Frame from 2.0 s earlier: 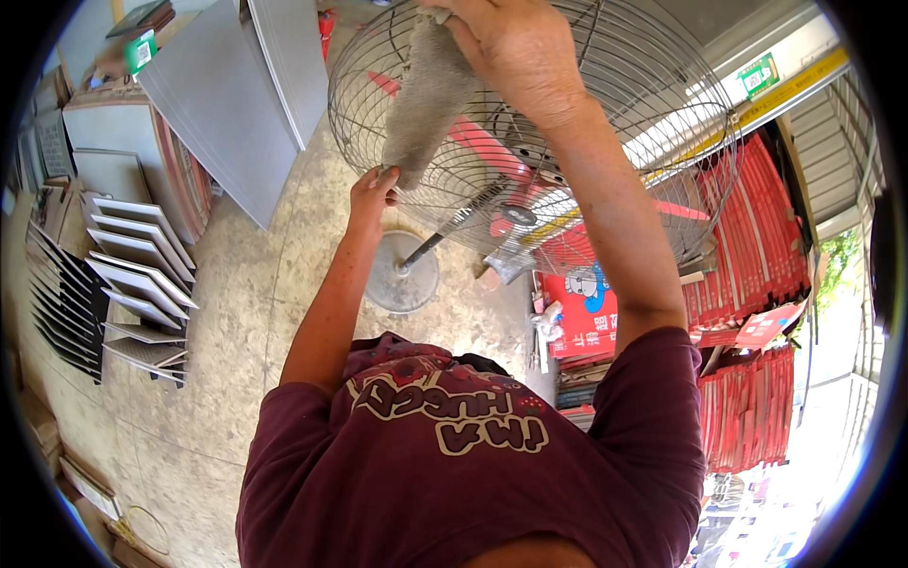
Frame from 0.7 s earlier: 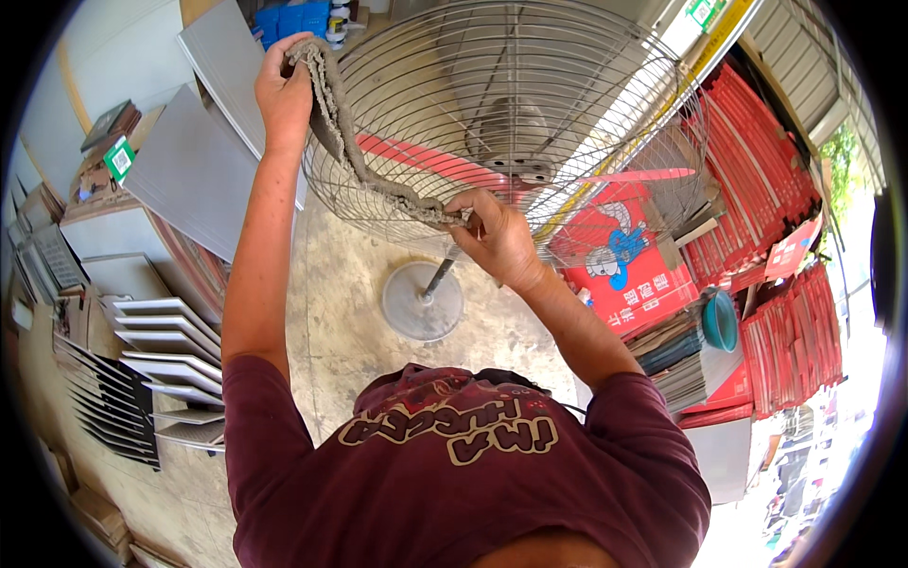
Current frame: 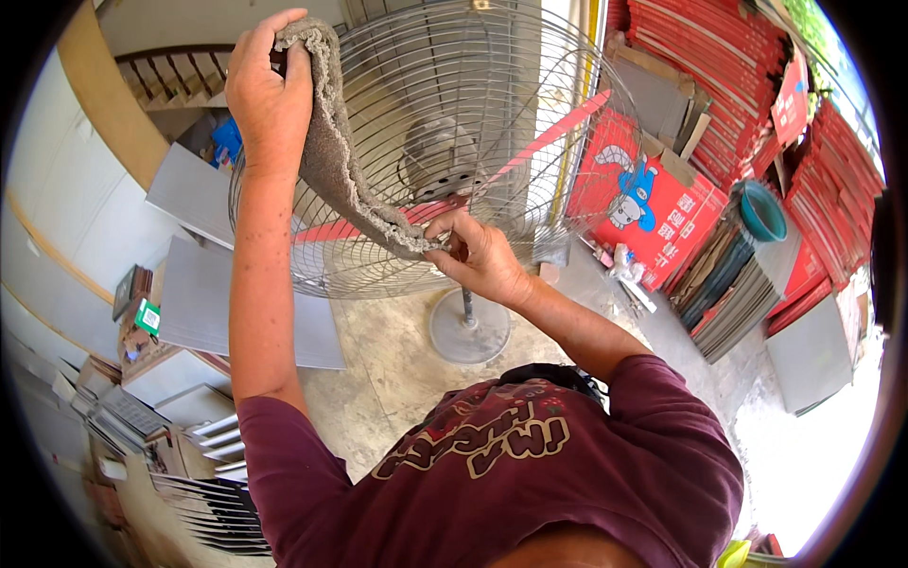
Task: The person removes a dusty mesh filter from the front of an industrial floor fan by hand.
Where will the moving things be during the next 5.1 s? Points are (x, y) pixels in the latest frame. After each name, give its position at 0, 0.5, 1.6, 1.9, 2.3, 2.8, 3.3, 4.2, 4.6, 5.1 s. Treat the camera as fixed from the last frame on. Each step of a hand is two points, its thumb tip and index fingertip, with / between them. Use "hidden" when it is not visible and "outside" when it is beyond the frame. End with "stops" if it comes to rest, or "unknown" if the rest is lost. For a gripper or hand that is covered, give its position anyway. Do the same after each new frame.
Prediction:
gray frayed dusty cloth: (335, 173) (406, 135) (526, 159) (546, 182) (580, 227) (594, 196) (585, 145) (455, 170) (400, 196) (359, 258)
left hand: (300, 41)/(312, 9) outside (544, 97)/(584, 94) (544, 143)/(582, 133) (533, 218)/(543, 201) (535, 236)/(529, 224) (529, 232)/(519, 224) (455, 249)/(447, 243) (421, 268)/(415, 264) (393, 309)/(389, 310)
right hand: (435, 257)/(438, 232) (468, 241)/(474, 217) (564, 225)/(567, 209) (589, 228)/(591, 218) (625, 225)/(630, 218) (651, 145)/(653, 135) (620, 48)/(618, 31) (437, 27)/(411, 7) (353, 89)/(318, 86) (315, 212)/(292, 212)

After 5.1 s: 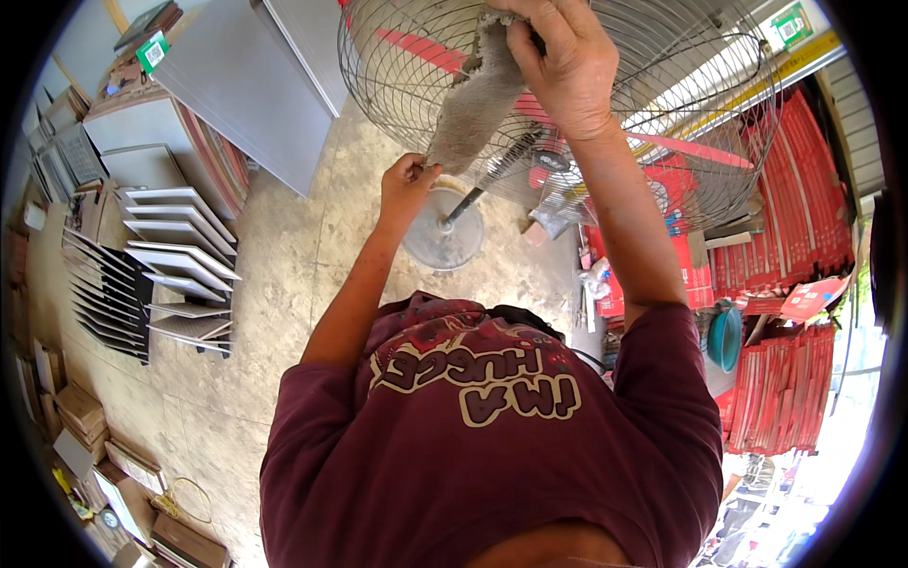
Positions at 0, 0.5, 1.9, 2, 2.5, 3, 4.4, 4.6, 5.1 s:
gray frayed dusty cloth: (475, 97) (442, 120) (464, 170) (466, 152) (477, 67) (473, 151) (530, 167) (513, 187) (562, 161)
left hand: (438, 168)/(431, 167) (397, 181)/(395, 178) (401, 154)/(402, 154) (394, 137)/(395, 137) (323, 54)/(329, 49) (363, 131)/(366, 128) (421, 126)/(425, 119) (429, 156)/(431, 151) (456, 112)/(451, 103)
right hand: (522, 20)/outside (491, 87)/(477, 73) (525, 180)/(530, 166) (530, 165)/(536, 153) (602, 96)/(612, 77) (573, 165)/(577, 149) (628, 192)/(630, 181) (592, 208)/(591, 202) (645, 202)/(645, 191)

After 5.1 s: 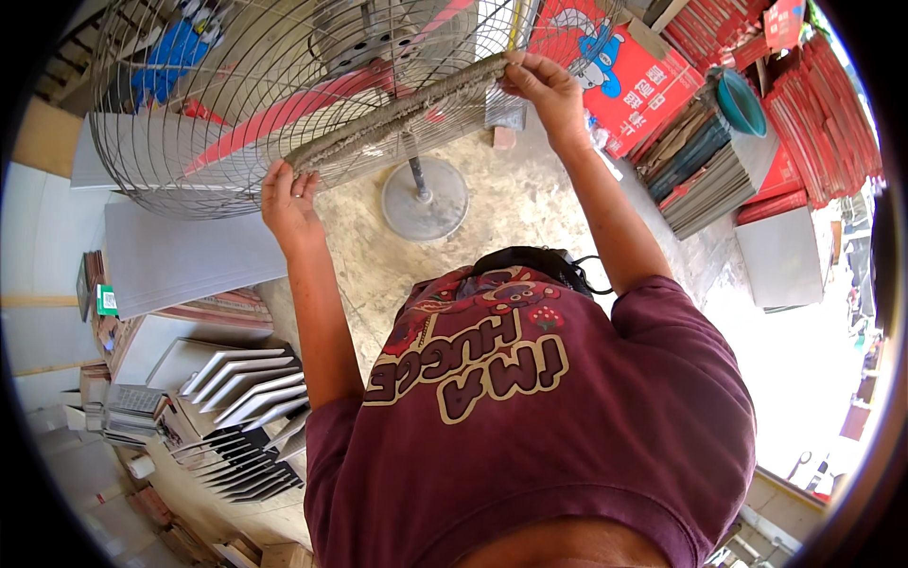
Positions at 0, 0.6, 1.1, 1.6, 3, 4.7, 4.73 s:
gray frayed dusty cloth: (397, 114) (420, 79) (450, 139) (482, 72) (545, 73) (485, 127) (485, 126)
left hand: (285, 168)/(279, 162) (239, 148)/(230, 137) (361, 156)/(358, 151) (346, 111)/(342, 101) (460, 86)/(455, 62) (429, 148)/(415, 132) (430, 147)/(416, 131)
right hand: (513, 68)/(508, 55) (588, 35)/(579, 18) (527, 111)/(522, 106) (596, 52)/(589, 41) (632, 41)/(628, 35) (552, 103)/(549, 97) (554, 102)/(551, 96)

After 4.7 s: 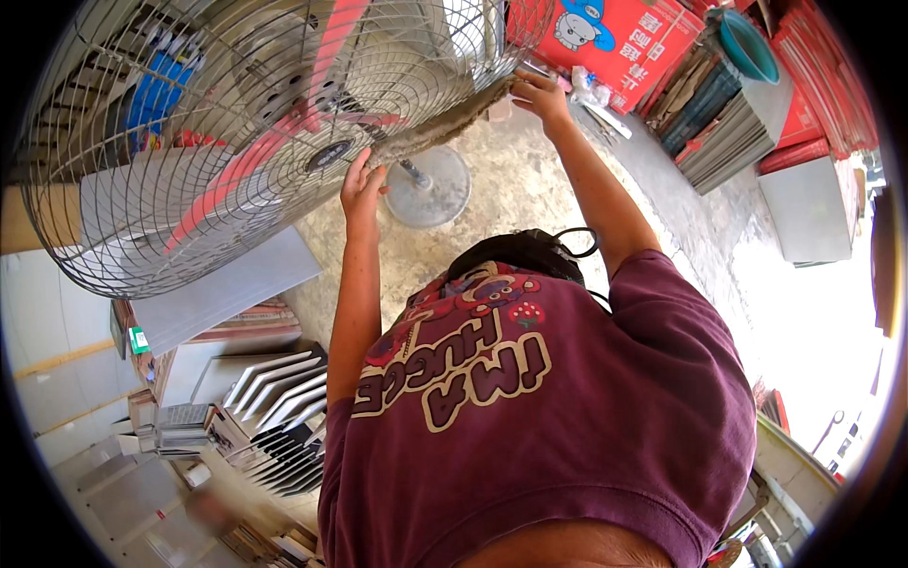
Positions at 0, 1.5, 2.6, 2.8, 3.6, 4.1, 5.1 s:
gray frayed dusty cloth: (440, 128) (398, 172) (294, 129) (298, 135) (355, 216) (338, 213) (255, 267)
left hand: (381, 169)/(368, 151) (328, 224)/(324, 214) (244, 217)/(227, 204) (249, 216)/(237, 210) (297, 257)/(296, 246) (290, 253)/(287, 245) (217, 307)/(213, 298)
right hand: (518, 82)/(515, 74) (472, 108)/(466, 100) outside outside (410, 150)/(401, 143) (385, 174)/(380, 161) (300, 235)/(284, 218)

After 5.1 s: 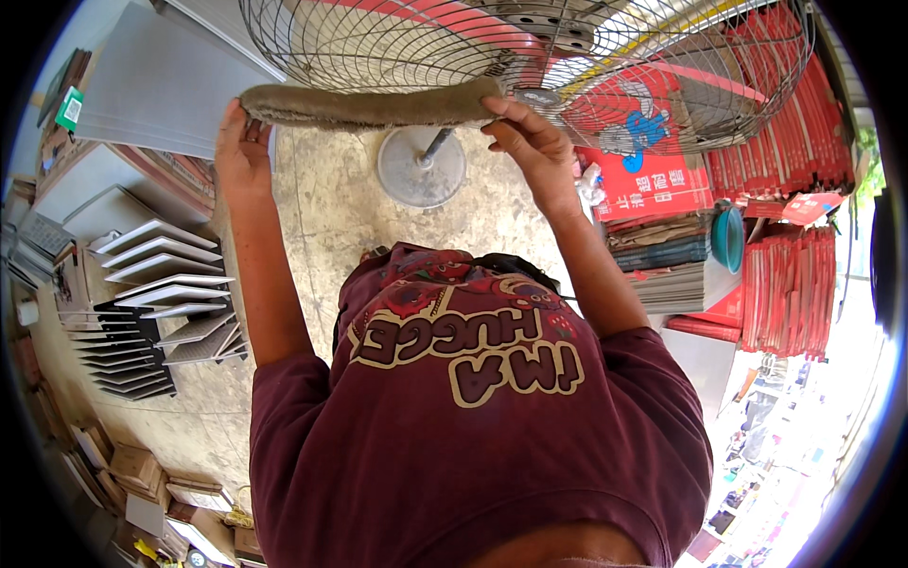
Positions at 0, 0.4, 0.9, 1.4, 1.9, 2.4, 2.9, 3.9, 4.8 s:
gray frayed dusty cloth: (372, 108) (385, 138) (387, 99) (378, 88) (440, 151) (465, 149) (480, 151) (471, 166) (454, 169)
left hand: (237, 114)/(237, 101) (298, 134)/(299, 124) (281, 92)/(283, 82) (251, 107)/(240, 85) (330, 170)/(325, 153) (353, 163)/(350, 147) (362, 164)/(359, 148) (362, 180)/(357, 166) (352, 189)/(348, 179)
right hand: (499, 130)/(493, 102) (470, 147)/(466, 128) (486, 121)/(486, 98) (515, 115)/(518, 80) (539, 145)/(541, 121) (569, 148)/(574, 130) (585, 148)/(588, 135) (578, 163)/(583, 152) (562, 156)/(567, 142)

